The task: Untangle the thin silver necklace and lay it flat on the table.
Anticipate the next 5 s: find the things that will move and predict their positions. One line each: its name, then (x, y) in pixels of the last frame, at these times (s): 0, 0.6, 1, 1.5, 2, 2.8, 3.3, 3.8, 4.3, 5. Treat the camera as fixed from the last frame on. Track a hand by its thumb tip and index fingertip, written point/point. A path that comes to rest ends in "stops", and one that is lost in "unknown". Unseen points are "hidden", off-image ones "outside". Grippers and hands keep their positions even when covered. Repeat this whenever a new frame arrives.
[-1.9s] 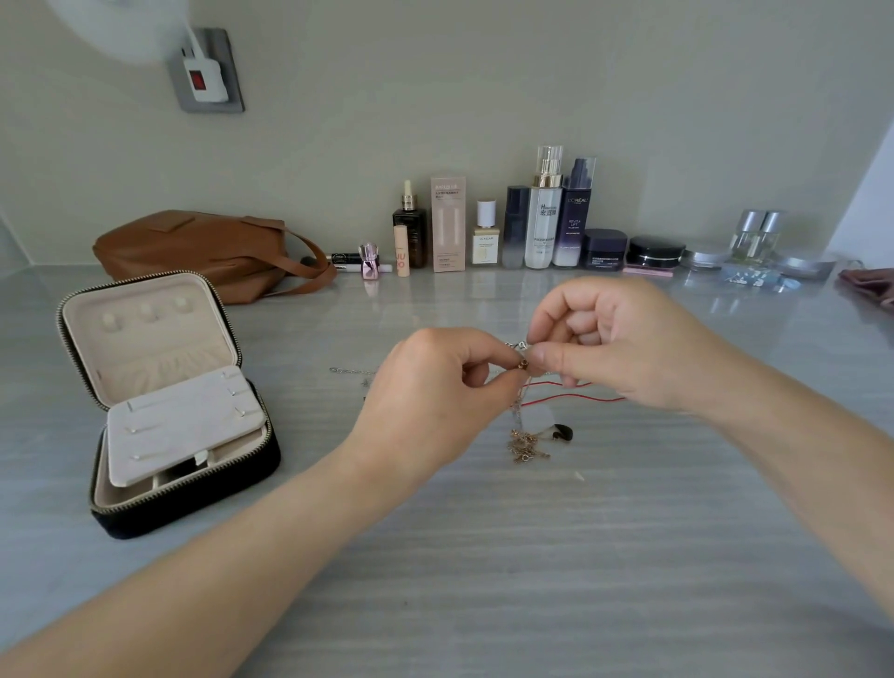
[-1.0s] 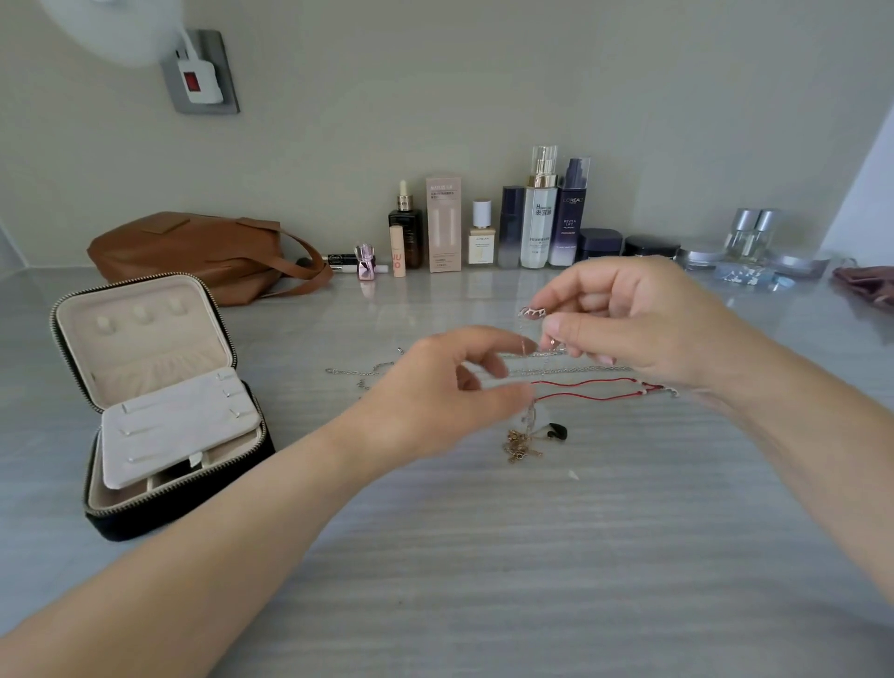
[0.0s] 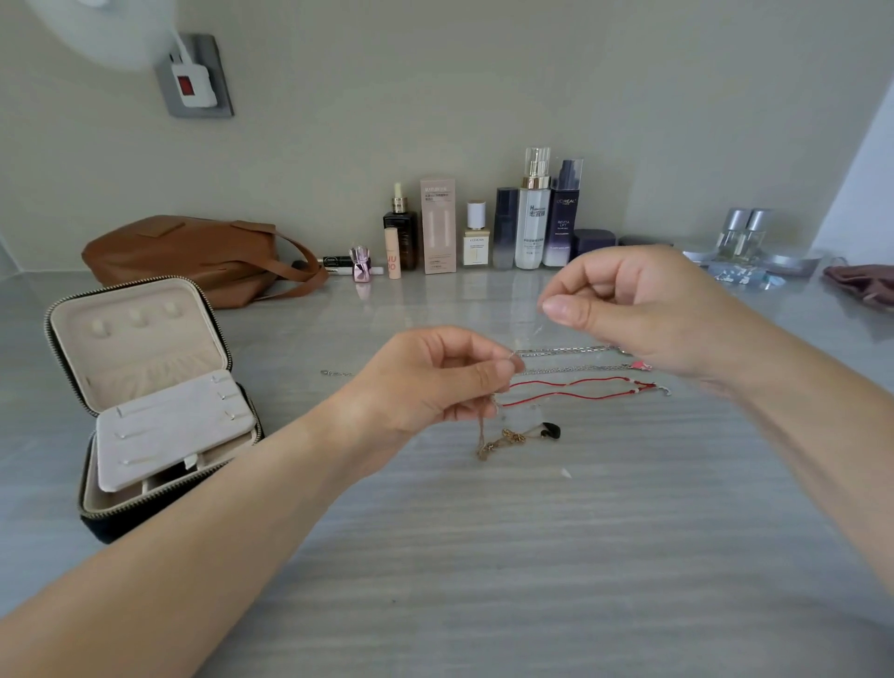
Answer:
thin silver necklace: (529, 335) (542, 324) (561, 322) (534, 342) (526, 347) (530, 352) (535, 328) (525, 300) (563, 285) (590, 299)
gold necklace with black pendant: (507, 436) (505, 441) (503, 440) (504, 439) (504, 439) (504, 439) (504, 439) (488, 429) (474, 437) (463, 440)
left hand: (519, 372)/(523, 371) (503, 365)/(513, 380) (478, 379)/(488, 404) (557, 374)/(538, 325) (510, 325)/(521, 347) (517, 314)/(516, 337) (523, 341)/(525, 357) (469, 293)/(471, 329) (488, 319)/(451, 360) (496, 387)/(501, 378)
right hand: (535, 306)/(536, 309) (574, 272)/(577, 318) (618, 240)/(604, 269) (522, 342)/(511, 325) (507, 355)/(511, 331) (518, 340)/(512, 321) (539, 308)/(523, 301) (572, 281)/(575, 277) (671, 182)/(688, 180) (647, 215)/(653, 216)

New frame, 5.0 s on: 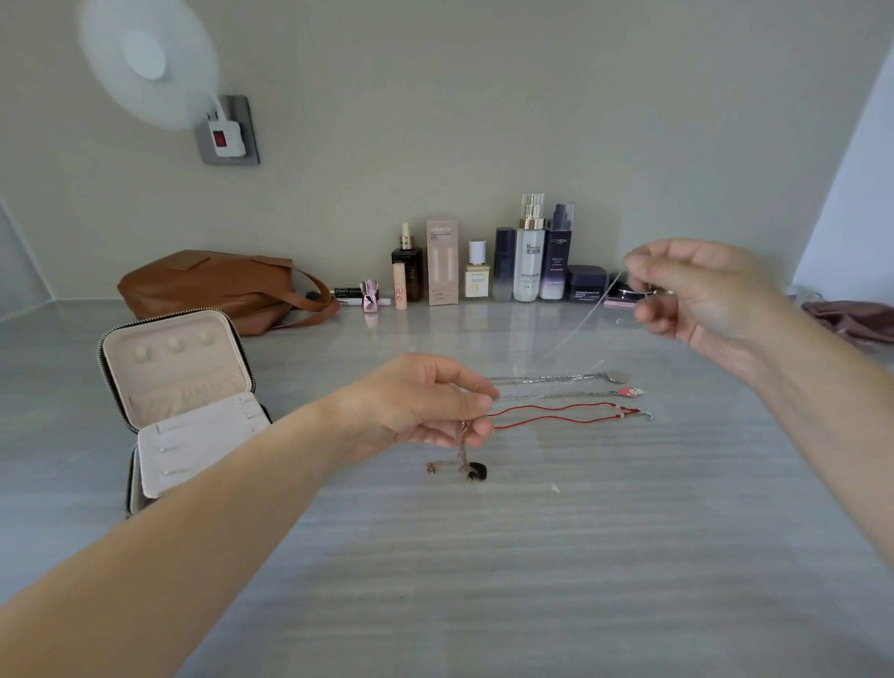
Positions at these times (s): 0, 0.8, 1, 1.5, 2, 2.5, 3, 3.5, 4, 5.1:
thin silver necklace: (574, 333) (570, 383) (592, 385) (496, 446) (503, 445) (508, 453) (509, 447) (522, 446) (508, 441) (515, 367)
gold necklace with black pendant: (464, 456) (442, 477) (445, 473) (449, 470) (451, 465) (459, 483) (455, 466) (447, 463) (448, 481) (448, 481)
left hand: (492, 409)/(498, 401) (456, 449)/(467, 438) (454, 447)/(470, 437) (464, 439)/(477, 426) (473, 415)/(480, 410) (512, 456)/(489, 455) (476, 411)/(472, 425) (455, 392)/(451, 418) (503, 414)/(525, 395) (433, 387)/(445, 397)
right hand: (622, 261)/(626, 263) (640, 305)/(644, 307) (608, 336)/(607, 337) (471, 454)/(477, 464) (483, 429)/(482, 443) (488, 415)/(488, 433) (492, 422)/(499, 440) (510, 406)/(512, 425) (514, 389)/(497, 380) (616, 324)/(616, 323)

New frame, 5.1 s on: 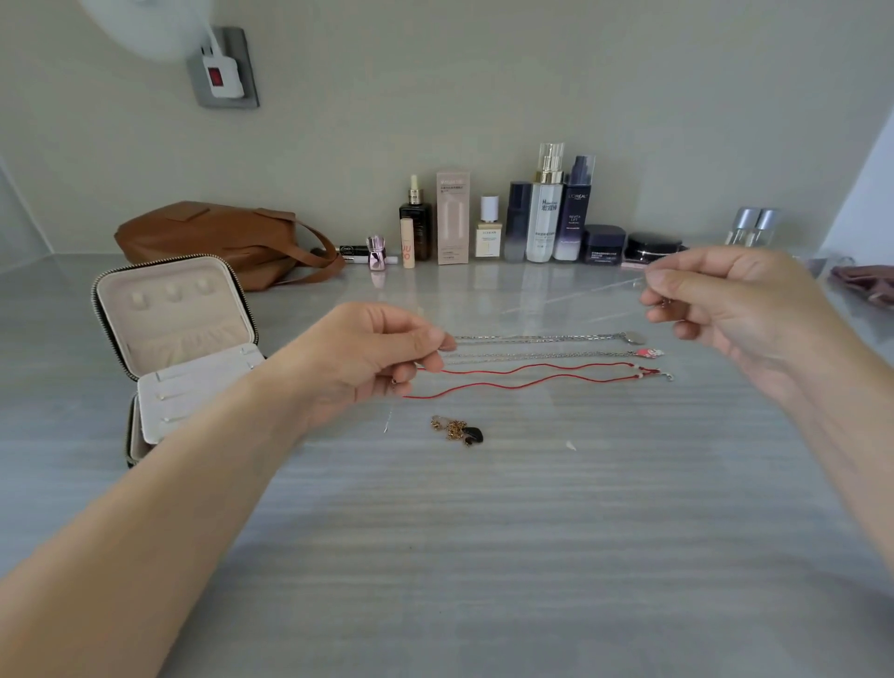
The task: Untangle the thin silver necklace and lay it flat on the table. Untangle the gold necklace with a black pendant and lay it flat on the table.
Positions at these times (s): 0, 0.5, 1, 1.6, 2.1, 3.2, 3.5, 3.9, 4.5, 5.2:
thin silver necklace: (538, 310) (530, 375) (540, 396) (534, 403) stops
gold necklace with black pendant: (458, 431) (458, 431) (458, 431) (458, 431) (458, 431) (508, 439) (513, 413) (509, 418) (514, 417) (524, 421)
left hand: (445, 339)/(457, 349) (422, 390)/(419, 404) (434, 387)/(422, 405) (424, 374)/(415, 376) (454, 404)/(460, 405) (508, 413)/(499, 419) (509, 390)/(503, 401) (506, 394)/(499, 402) (511, 393)/(504, 402) (515, 398)/(507, 406)
right hand: (644, 274)/(645, 271) (631, 357)/(634, 355) (626, 390)/(635, 390) (602, 386)/(615, 382) (559, 450)/(557, 441) (542, 419)/(553, 437) (527, 394)/(529, 414) (520, 392)/(522, 405) (515, 398)/(519, 407) (513, 398)/(518, 410)

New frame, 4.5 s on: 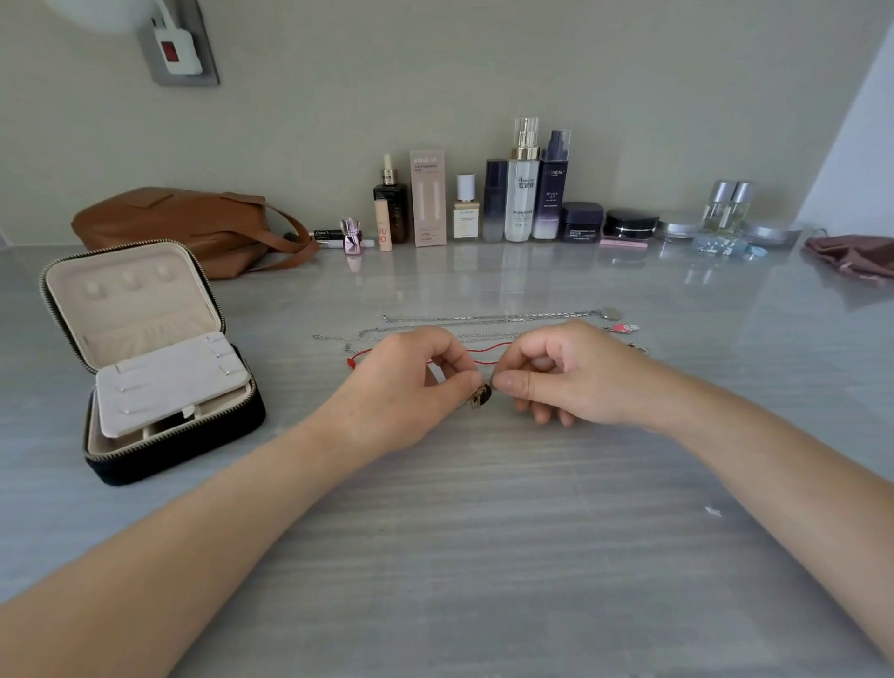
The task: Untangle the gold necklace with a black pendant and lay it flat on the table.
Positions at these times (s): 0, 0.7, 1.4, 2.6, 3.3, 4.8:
gold necklace with black pendant: (481, 394) (485, 398) (485, 382) (499, 395) (466, 309) (473, 315)
left hand: (483, 372)/(476, 381) (487, 377)/(479, 385) (479, 358)/(478, 371) (514, 342)/(529, 337) (444, 277)/(439, 312) (447, 328)/(411, 372)
right hand: (488, 377)/(492, 386) (486, 377)/(490, 389) (488, 378)/(488, 379) (498, 322)/(482, 322) (539, 272)/(520, 274) (547, 278)/(539, 282)

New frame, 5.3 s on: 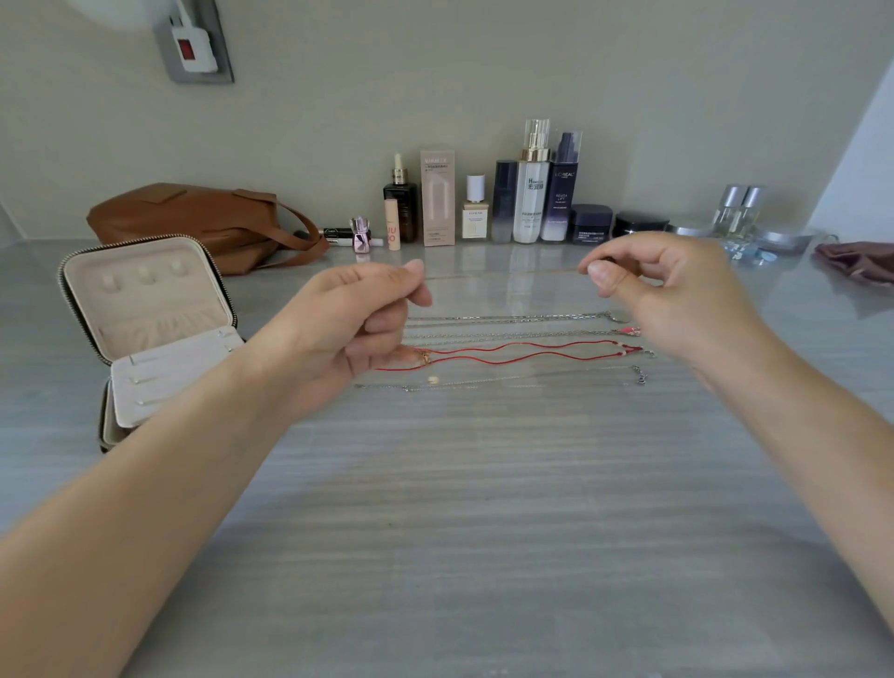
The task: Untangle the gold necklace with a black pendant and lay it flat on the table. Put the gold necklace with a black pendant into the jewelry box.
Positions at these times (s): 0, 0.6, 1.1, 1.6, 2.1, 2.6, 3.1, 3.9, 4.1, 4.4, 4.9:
gold necklace with black pendant: (496, 275) (511, 297) (500, 301) (459, 253) (466, 245) (459, 232) (506, 351) (504, 409) (504, 409) (522, 404) (527, 398)
left hand: (424, 263)/(429, 300) (437, 290)/(442, 320) (436, 309)/(443, 323) (434, 291)/(430, 314) (450, 301)/(443, 321) (428, 285)/(413, 316) (415, 363)/(400, 386) (404, 410)/(354, 406) (425, 398)/(390, 368) (525, 413)/(507, 365) (531, 403)/(529, 377)
right hand: (583, 261)/(575, 264) (602, 250)/(590, 256) (531, 227)/(514, 231) (447, 53)/(450, 56) (477, 7)/(475, 8) (567, 68)/(565, 71) (636, 339)/(634, 333) (597, 376)/(600, 357) (544, 411)/(532, 354) (530, 400)/(540, 393) (525, 382)/(539, 402)

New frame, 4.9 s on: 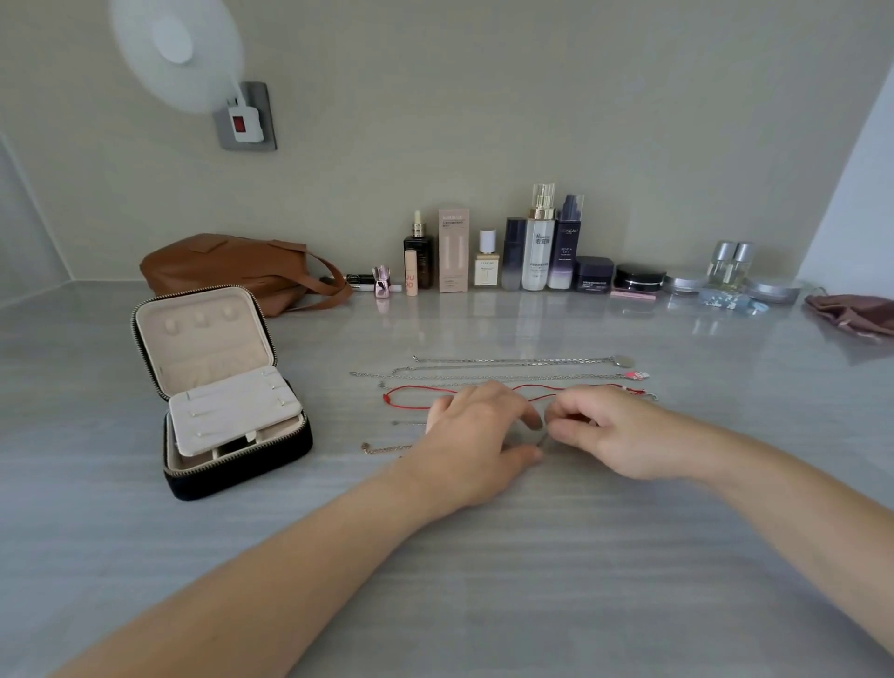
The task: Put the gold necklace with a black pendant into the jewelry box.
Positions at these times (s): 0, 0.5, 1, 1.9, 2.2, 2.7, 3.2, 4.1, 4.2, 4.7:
gold necklace with black pendant: (542, 436) (518, 387) (370, 314) (236, 328) (219, 325) (188, 347) (192, 351) (191, 317) (195, 318) (181, 338)
left hand: (545, 441)/(542, 416) (500, 366)/(500, 374) (349, 254)/(395, 283) (239, 322)/(244, 346) (220, 310)/(228, 333) (202, 302)/(198, 323) (218, 323)/(246, 341) (218, 322)/(218, 340) (198, 305)/(206, 328) (200, 304)/(201, 327)
right hand: (538, 422)/(553, 440) (501, 357)/(489, 385) (353, 240)/(351, 267) (242, 269)/(242, 281) (202, 240)/(194, 258) (195, 329)/(210, 342) (197, 289)/(213, 307) (208, 269)/(221, 282) (215, 276)/(228, 289) (170, 314)/(160, 307)

